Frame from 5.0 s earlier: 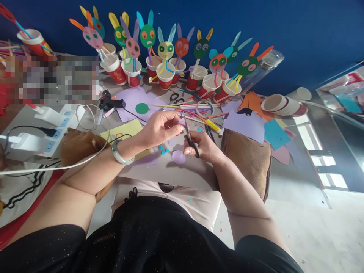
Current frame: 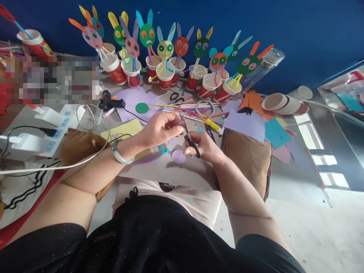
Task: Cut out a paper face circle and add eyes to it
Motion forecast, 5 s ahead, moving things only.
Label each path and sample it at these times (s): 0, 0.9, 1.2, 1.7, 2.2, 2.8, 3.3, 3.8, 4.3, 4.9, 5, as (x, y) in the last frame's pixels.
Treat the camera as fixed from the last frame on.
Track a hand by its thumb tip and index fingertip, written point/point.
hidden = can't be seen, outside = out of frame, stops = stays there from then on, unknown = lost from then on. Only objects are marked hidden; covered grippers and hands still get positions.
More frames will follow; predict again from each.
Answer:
left hand: (182, 130)/(177, 134) (182, 127)/(178, 131) (183, 127)/(177, 130) (183, 124)/(178, 127) (184, 123)/(178, 128) (184, 123)/(179, 127) (183, 124)/(178, 128) (182, 123)/(178, 126) (182, 122)/(177, 126) stops

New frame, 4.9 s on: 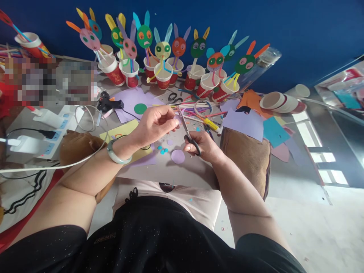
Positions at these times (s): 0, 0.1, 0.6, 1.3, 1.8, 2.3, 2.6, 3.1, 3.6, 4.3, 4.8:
black-handled scissors: (188, 135) (188, 135) (188, 134) (188, 133) (212, 128) (194, 127) (187, 127) (239, 104) (215, 109) (227, 120) (226, 121)
left hand: (179, 121)/(174, 124) (179, 120)/(174, 124) (179, 119)/(173, 123) (178, 116)/(171, 120) (172, 121)/(167, 124) (157, 134)/(154, 134) (153, 131)/(155, 131) (155, 116)/(157, 116) (160, 125)/(162, 123) (171, 148)/(172, 146) (167, 147)/(167, 144)
right hand: (180, 148)/(191, 148) (180, 148)/(191, 148) (180, 147)/(193, 147) (182, 143)/(192, 146) (202, 139)/(206, 140) unknown

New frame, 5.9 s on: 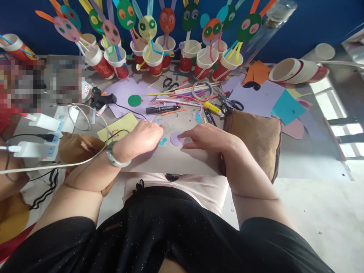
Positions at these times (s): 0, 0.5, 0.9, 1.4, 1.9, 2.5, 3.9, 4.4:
purple paper circle: (176, 139) (176, 138) (181, 130) (179, 133) (177, 133) (180, 138) stops
yellow glue stick: (213, 108) (213, 108) (213, 108) (213, 108) (213, 108) (206, 106) (186, 117) (193, 112)
left hand: (155, 134)/(155, 136) (160, 152)/(161, 150) (152, 137)/(157, 137) (157, 138)/(156, 141) (168, 148)/(170, 145) (165, 147)/(169, 147) (166, 153)/(178, 143) (174, 155)/(183, 145)
right hand: (183, 145)/(177, 137) (180, 137)/(179, 136) (188, 129)/(189, 131) (184, 133)/(180, 123) (182, 136)/(175, 127) (202, 113)/(202, 108) (183, 110)/(186, 119) (189, 106)/(191, 111)

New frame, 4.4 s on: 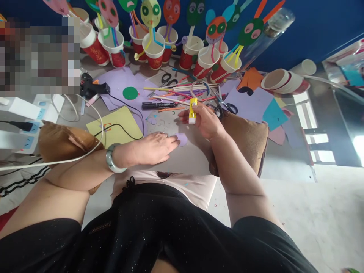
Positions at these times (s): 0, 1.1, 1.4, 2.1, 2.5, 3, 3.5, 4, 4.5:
purple paper circle: (182, 140) (179, 133) (181, 131) (201, 107) (196, 112) (183, 129) (178, 127) (191, 113) (197, 108)
yellow glue stick: (193, 111) (190, 115) (189, 117) (223, 97) (220, 99) (199, 109) (190, 113) (213, 102) (225, 99)
left hand: (168, 153)/(178, 144) (173, 148)/(178, 128) (171, 143)/(174, 122) (179, 147)/(185, 127) (179, 149)/(186, 130) (170, 150)/(169, 133) (176, 163)/(181, 141) (178, 146)/(180, 122) (182, 152)/(187, 131)
right hand: (188, 104)/(188, 110) (181, 130)/(180, 116) (184, 129)/(180, 117) (198, 104)/(207, 87) (197, 109)/(203, 89) (185, 128)/(187, 111) (184, 127)/(181, 112) (193, 114)/(197, 95) (195, 110)/(210, 89)

